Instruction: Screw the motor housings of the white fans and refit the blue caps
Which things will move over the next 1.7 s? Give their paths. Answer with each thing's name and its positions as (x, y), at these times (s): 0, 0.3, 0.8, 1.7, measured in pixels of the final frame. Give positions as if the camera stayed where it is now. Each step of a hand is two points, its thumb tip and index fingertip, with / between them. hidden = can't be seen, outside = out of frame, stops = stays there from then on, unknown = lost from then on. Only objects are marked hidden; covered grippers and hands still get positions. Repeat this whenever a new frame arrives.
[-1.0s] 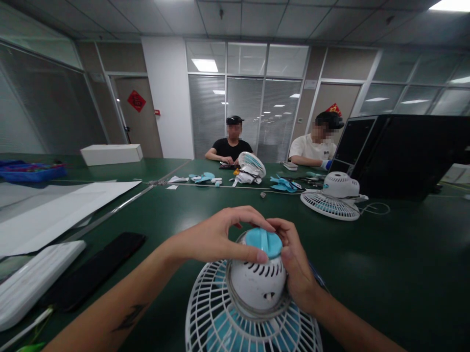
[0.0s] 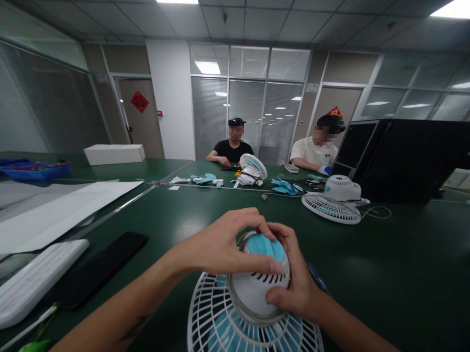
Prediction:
left hand: (282, 271)/(272, 249) (276, 258)/(283, 243) (274, 246)/(289, 239) (271, 240)/(242, 245)
right hand: (267, 300)/(268, 227) (265, 292)/(268, 226) (265, 285)/(273, 222) (253, 295)/(264, 222)

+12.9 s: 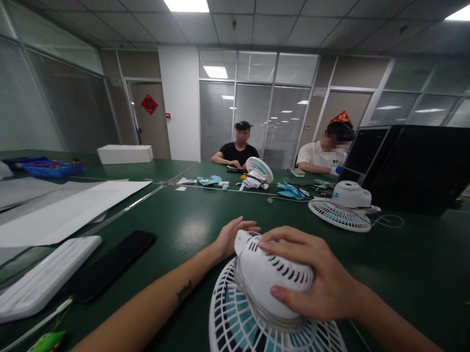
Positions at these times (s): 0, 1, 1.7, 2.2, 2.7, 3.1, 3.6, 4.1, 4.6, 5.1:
left hand: (244, 217)/(256, 226) (245, 218)/(253, 227) (246, 219)/(253, 227) (246, 217)/(254, 227) (277, 223)/(282, 227) (287, 219)/(293, 242) (293, 241)/(283, 260) (285, 232)/(291, 258) (292, 277)/(288, 238) (293, 282)/(280, 222)

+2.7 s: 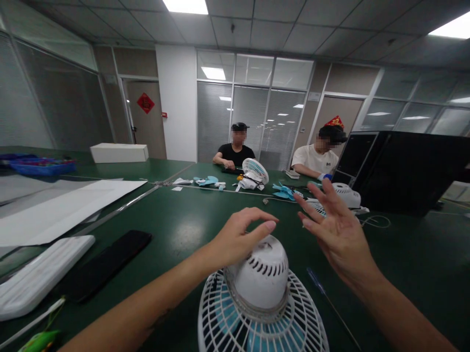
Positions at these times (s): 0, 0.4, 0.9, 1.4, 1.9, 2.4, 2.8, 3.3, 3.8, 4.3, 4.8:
white fan with blue blades: (261, 302) (261, 302) (261, 302) (261, 302) (262, 299) (264, 299) (265, 298) (265, 271) (260, 258) stops
blue-handled screwdriver: (328, 300) (328, 300) (328, 300) (328, 300) (328, 300) (328, 300) (328, 300) (328, 300) (323, 286) (355, 282) (384, 278)
left hand: (272, 221)/(276, 226) (281, 216)/(286, 238) (286, 238)/(277, 256) (279, 229)/(284, 254) (285, 271)/(282, 236) (285, 276)/(275, 221) (279, 287)/(273, 213) (270, 256)/(262, 203) (261, 241)/(252, 203) stops
right hand: (302, 219)/(324, 181) (272, 227)/(283, 189) (301, 214)/(291, 203) (278, 229)/(272, 231) (268, 222)/(266, 225) (263, 230)/(256, 237) (269, 234)/(258, 243) (288, 230)/(286, 223) (313, 275)/(320, 286) unknown

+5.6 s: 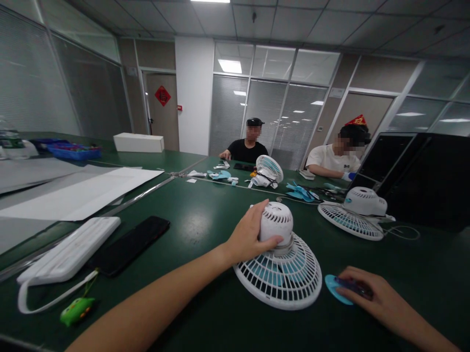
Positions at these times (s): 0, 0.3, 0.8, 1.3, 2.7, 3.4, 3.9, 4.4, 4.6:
white fan with blue blades: (278, 258) (279, 258) (279, 258) (280, 259) (285, 260) (285, 260) (285, 260) (279, 264) (278, 269)
round blue cap: (339, 288) (336, 240) (280, 205) (279, 206) (285, 209) (285, 208) (288, 211) (286, 209) (283, 208)
blue-handled screwdriver: (354, 287) (356, 239) (303, 200) (302, 199) (345, 200) (326, 195) (320, 201) (323, 205) (320, 211)
left hand: (281, 240)/(271, 200) (281, 240)/(271, 201) (278, 238)/(270, 199) (279, 238)/(272, 200) (288, 215)/(280, 193) (289, 210)/(281, 207) (294, 215)/(288, 208) (287, 202)/(283, 205) (282, 192)/(280, 202)
right hand: (337, 283)/(335, 287) (331, 236)/(329, 240) (277, 201)/(277, 202) (278, 202)/(275, 202) (295, 193)/(287, 198) (298, 187)/(289, 195) (287, 199)/(289, 208) (286, 202)/(287, 209) (284, 218)/(283, 210)

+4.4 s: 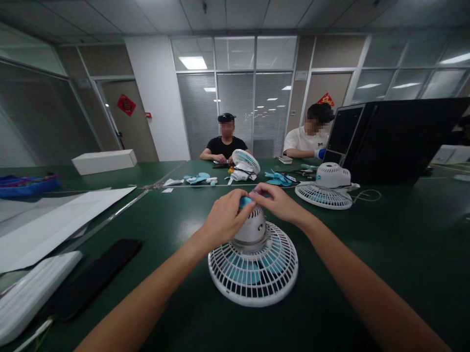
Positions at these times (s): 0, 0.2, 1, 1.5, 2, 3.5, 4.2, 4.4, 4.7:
white fan with blue blades: (253, 256) (255, 261) (255, 259) (258, 263) stops
round blue cap: (246, 202) (241, 202) (213, 229) (206, 227) stops
blue-handled screwdriver: (264, 194) (261, 200) (288, 175) (279, 178) (260, 174) (253, 177) (257, 179) (256, 179) (252, 176)
left hand: (248, 195)/(247, 198) (240, 186)/(241, 196) (222, 217)/(219, 217) (262, 220)/(256, 204) stops
right hand: (248, 194)/(252, 200) (246, 211)/(249, 202) (294, 145)/(275, 162) (289, 154)/(285, 154) (258, 155)/(252, 154) (248, 158)/(246, 164) (253, 156)/(254, 162) (252, 157)/(252, 163) (247, 159)/(240, 166)

